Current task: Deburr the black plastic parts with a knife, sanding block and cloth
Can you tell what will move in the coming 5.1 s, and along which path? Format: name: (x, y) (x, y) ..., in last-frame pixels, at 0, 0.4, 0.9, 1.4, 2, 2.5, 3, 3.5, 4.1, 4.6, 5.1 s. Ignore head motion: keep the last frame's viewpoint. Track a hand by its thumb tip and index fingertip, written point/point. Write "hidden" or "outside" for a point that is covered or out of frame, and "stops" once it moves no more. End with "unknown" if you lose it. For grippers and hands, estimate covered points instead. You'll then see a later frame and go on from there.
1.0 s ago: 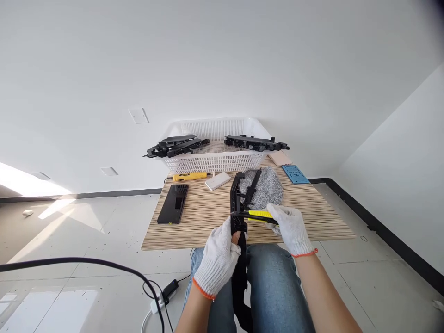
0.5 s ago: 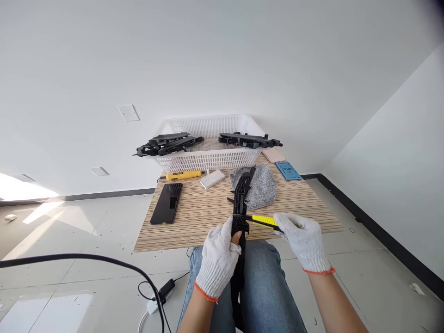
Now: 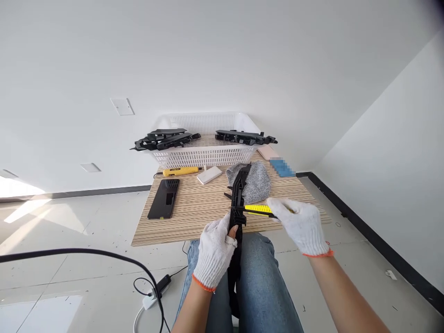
long black plastic part: (237, 233) (236, 233) (237, 236) (237, 236) (236, 236) (238, 234) (239, 195) (243, 193) (243, 229) (236, 233) (236, 233)
yellow utility knife: (259, 210) (282, 205) (267, 215) (273, 209) (269, 206) (268, 205) (324, 213) (317, 218) (280, 213) (279, 199) (260, 196)
left hand: (232, 226)/(234, 215) (232, 227)/(235, 216) (232, 228)/(235, 216) (232, 228)/(235, 217) (232, 230)/(235, 219) (231, 229)/(234, 220) (253, 230)/(244, 205) (252, 228)/(244, 205) (235, 236)/(231, 236) (220, 241)/(210, 250) (223, 233)/(217, 242)
right hand: (276, 195)/(277, 206) (288, 197)/(295, 212) (287, 195)/(295, 210) (296, 191)/(301, 206) (289, 185)/(292, 201) (295, 181)/(297, 200) (349, 213)/(348, 229) (343, 214)/(348, 235) (278, 217)/(273, 205) (277, 204)/(283, 196) (256, 214)/(251, 211)

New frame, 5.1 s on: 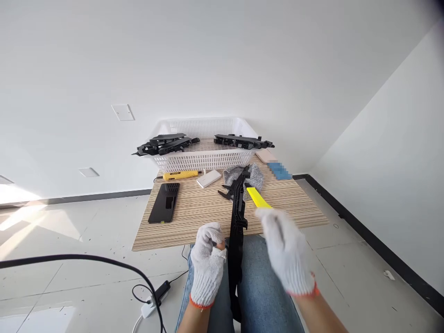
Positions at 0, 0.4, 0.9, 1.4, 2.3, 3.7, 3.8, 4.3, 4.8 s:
left hand: (224, 236)/(218, 245) (214, 242)/(211, 243) (229, 247)/(223, 247) (231, 259)/(210, 233) (221, 246)/(203, 227) (223, 250)/(207, 231) (221, 242)/(210, 228) (243, 199)/(236, 197) (244, 206)/(234, 209)
right hand: (256, 216)/(250, 213) (219, 253)/(216, 259) (234, 241)/(231, 246) (225, 272)/(219, 268) (241, 247)/(238, 237) (243, 250)/(235, 249) (253, 245)/(246, 242) (302, 233)/(296, 229) (299, 231)/(294, 228)

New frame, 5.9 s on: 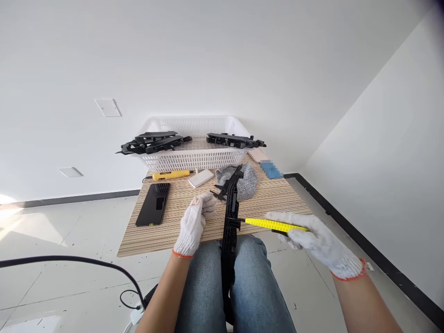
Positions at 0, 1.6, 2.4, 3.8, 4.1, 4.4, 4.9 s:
yellow utility knife: (273, 226) (278, 203) (273, 217) (262, 209) (262, 209) (262, 209) (258, 207)
left hand: (201, 195)/(212, 198) (201, 196)/(210, 199) (202, 198)/(211, 200) (234, 230)/(229, 210) (234, 230)/(229, 211) (231, 224)/(228, 208) (224, 211)/(228, 195)
right hand: (283, 230)/(264, 215) (278, 212)/(271, 205) (280, 214)/(278, 208) (258, 275)/(250, 283) unknown

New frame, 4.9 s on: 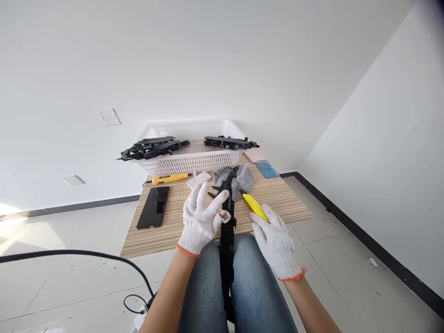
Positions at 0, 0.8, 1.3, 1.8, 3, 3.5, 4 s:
yellow utility knife: (255, 206) (276, 196) (264, 197) (263, 198) hidden (256, 191) (256, 191)
white and grey sanding block: (199, 179) (199, 179) (199, 181) (201, 182) (252, 193) (243, 202) (257, 204)
left hand: (221, 212)/(224, 196) (213, 207)/(216, 200) (199, 190)/(191, 182) (199, 187)/(190, 181) (222, 234)/(217, 219) (224, 234)/(224, 234) (223, 234)/(225, 235)
right hand: (255, 223)/(250, 215) (287, 213)/(278, 203) (268, 214)/(258, 208) (265, 214)/(257, 209) (248, 197)/(255, 182) (243, 203)/(245, 189) (258, 203)/(259, 199)

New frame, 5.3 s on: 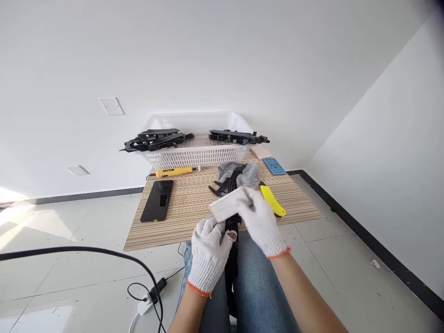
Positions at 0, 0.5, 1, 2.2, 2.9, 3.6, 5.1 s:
white and grey sanding block: (230, 204) (231, 199) hidden (231, 203) (235, 200) (241, 217) (226, 205)

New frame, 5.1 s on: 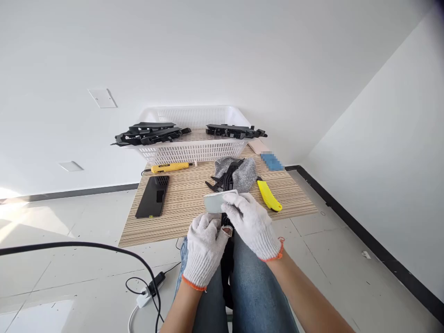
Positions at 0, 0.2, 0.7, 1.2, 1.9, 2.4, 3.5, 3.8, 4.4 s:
white and grey sanding block: (222, 201) (226, 201) (255, 194) (229, 192) (230, 194) (228, 207) (238, 189) (245, 180) (223, 195)
right hand: (234, 197)/(232, 192) (237, 196)/(234, 191) (256, 199)/(260, 187) (241, 172)/(244, 188) (241, 178)/(244, 191) (239, 208)/(235, 208) (236, 185)/(237, 180) (241, 180)/(242, 176) (234, 180)/(237, 176)

